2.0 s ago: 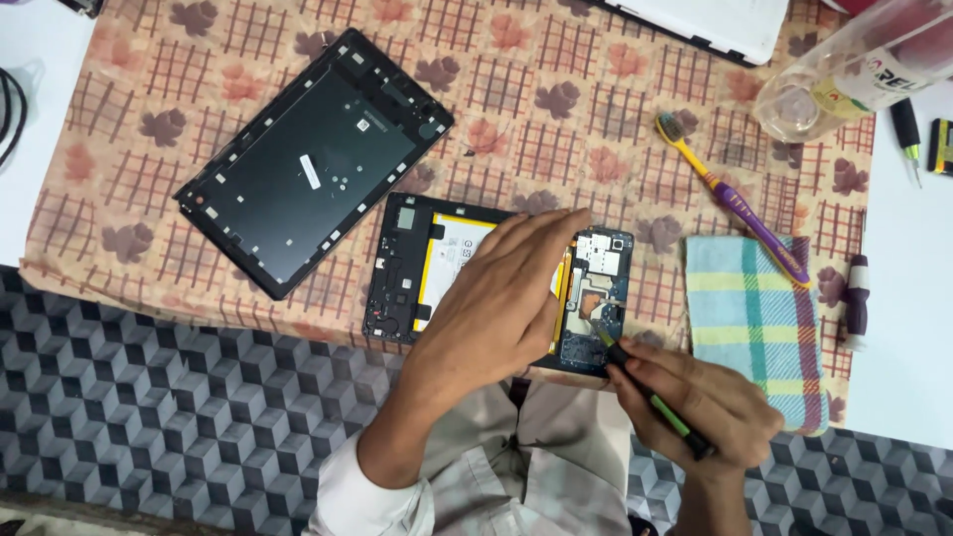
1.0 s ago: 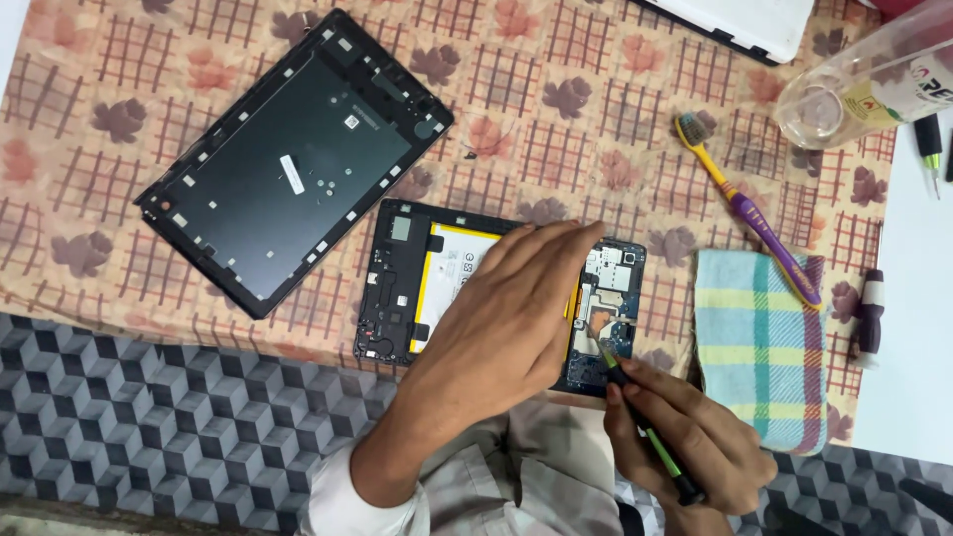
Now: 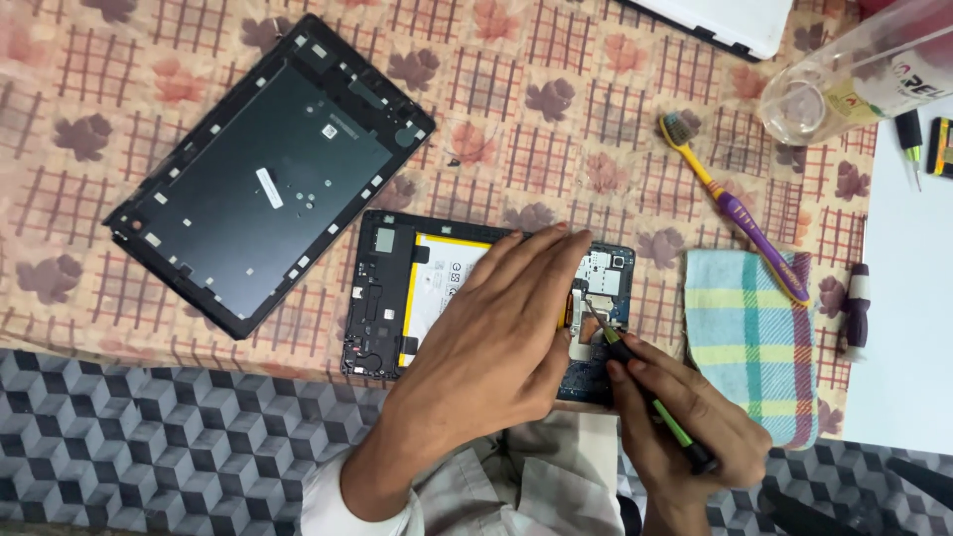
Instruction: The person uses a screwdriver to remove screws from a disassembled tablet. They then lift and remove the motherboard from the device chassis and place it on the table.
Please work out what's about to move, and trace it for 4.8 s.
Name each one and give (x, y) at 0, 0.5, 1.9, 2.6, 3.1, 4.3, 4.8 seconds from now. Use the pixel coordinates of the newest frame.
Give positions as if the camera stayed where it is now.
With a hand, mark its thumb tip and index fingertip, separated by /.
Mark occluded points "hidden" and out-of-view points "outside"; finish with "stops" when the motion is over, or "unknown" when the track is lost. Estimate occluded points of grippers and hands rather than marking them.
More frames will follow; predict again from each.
black and green screwdriver: (652, 398) (643, 397) (664, 405) (653, 399) (660, 406) (716, 350) (735, 338)
small metal shield plate: (597, 275) (597, 275) (597, 275) (572, 287) (560, 224) (593, 86) (593, 86)
left hand: (554, 335)/(576, 235) (553, 335)/(581, 232) (579, 323)/(578, 232) (558, 310)/(555, 267) (551, 271)/(564, 212) (551, 274)/(555, 258) (544, 289)/(562, 250)
right hand: (618, 359)/(640, 353) (611, 354)/(630, 352) (637, 348)/(654, 350) (627, 350)/(645, 344) (633, 361)/(652, 358) (669, 338)/(688, 310) (692, 322)/(703, 315)

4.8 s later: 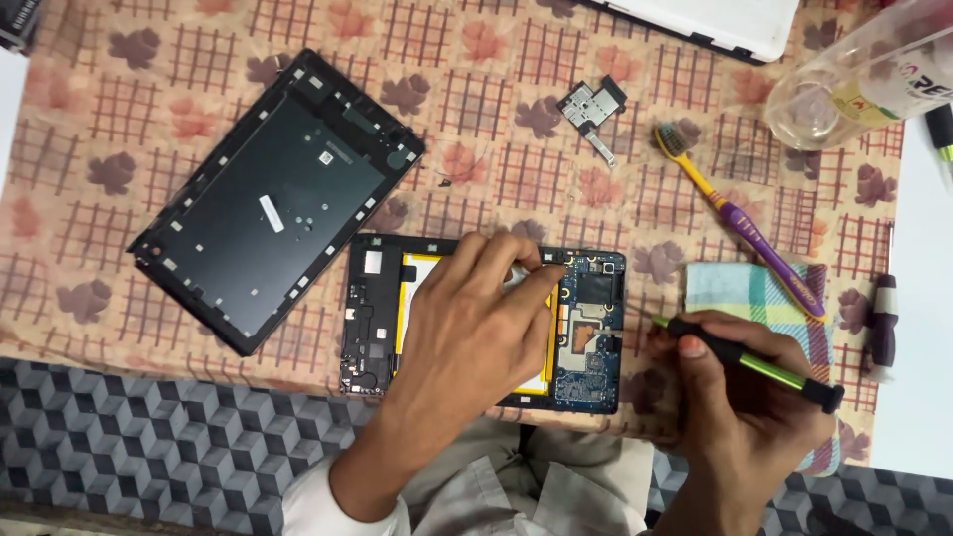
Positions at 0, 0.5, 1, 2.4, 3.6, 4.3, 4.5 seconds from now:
black and green screwdriver: (737, 357) (727, 327) (677, 429) (712, 438) (683, 382) (669, 374) (660, 369)
blue motherboard: (588, 333) (588, 333) (588, 333) (580, 350) (584, 361) (582, 367) (576, 366)
left hand: (536, 308)/(552, 269) (568, 303)/(558, 267) (581, 360)/(575, 291) (582, 453)/(613, 313) (532, 372)/(560, 363) (530, 374)/(555, 359) (535, 365)/(554, 356)
right hand: (691, 341)/(704, 334) (694, 322)/(693, 313) (660, 383)/(668, 387) (709, 415)/(712, 416) (612, 384)/(638, 383) (611, 396)/(630, 388) (607, 390)/(630, 385)

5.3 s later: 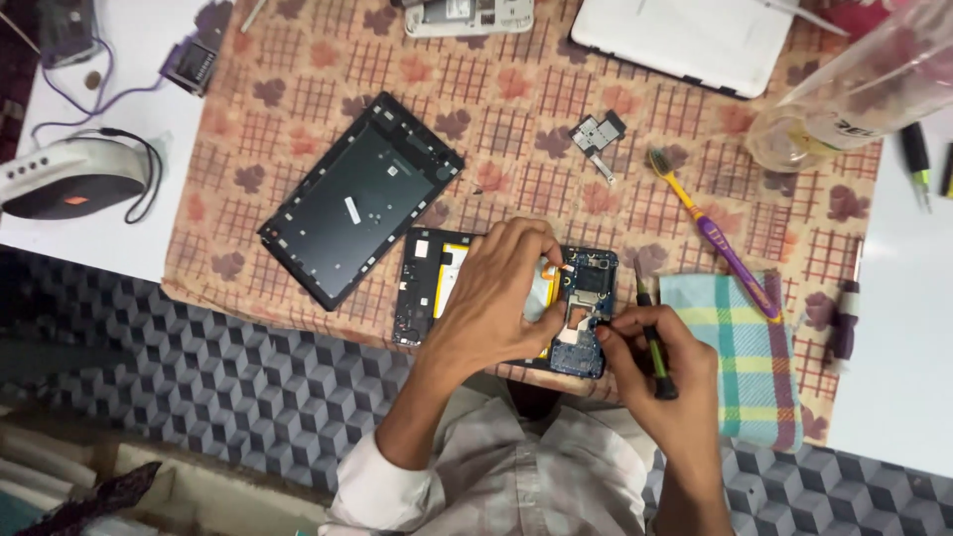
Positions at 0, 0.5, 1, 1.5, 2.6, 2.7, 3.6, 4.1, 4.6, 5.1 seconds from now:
black and green screwdriver: (652, 338) (637, 337) (688, 341) (777, 347) (692, 184) stops
blue motherboard: (582, 314) (578, 292) (606, 297) (672, 296) (644, 302) stops
clear spray bottle: (861, 98) (861, 98) (861, 98) (861, 98) (861, 98) (861, 98) (861, 98) (900, 65) (789, 355) (617, 398)
tablet chassis with battery: (503, 301) (503, 301) (503, 301) (503, 301) (503, 301) (503, 301) (503, 301) (503, 301) (500, 311) (456, 300)
left hand: (554, 309)/(553, 258) (564, 307)/(556, 268) (558, 315)/(580, 268) (557, 312)/(552, 297) (558, 313)/(542, 284) (558, 312)/(546, 281) (546, 309)/(545, 272) (555, 325)/(568, 297) (558, 388)/(550, 279) (532, 286)/(473, 210)
right hand: (603, 333)/(617, 326) (590, 339)/(608, 328) (634, 338)/(658, 326) (728, 329)/(747, 312) (742, 320)/(735, 308) (707, 328)/(698, 322) (674, 336)/(664, 330) (843, 105)/outside (701, 380)/outside (586, 400)/(685, 290)

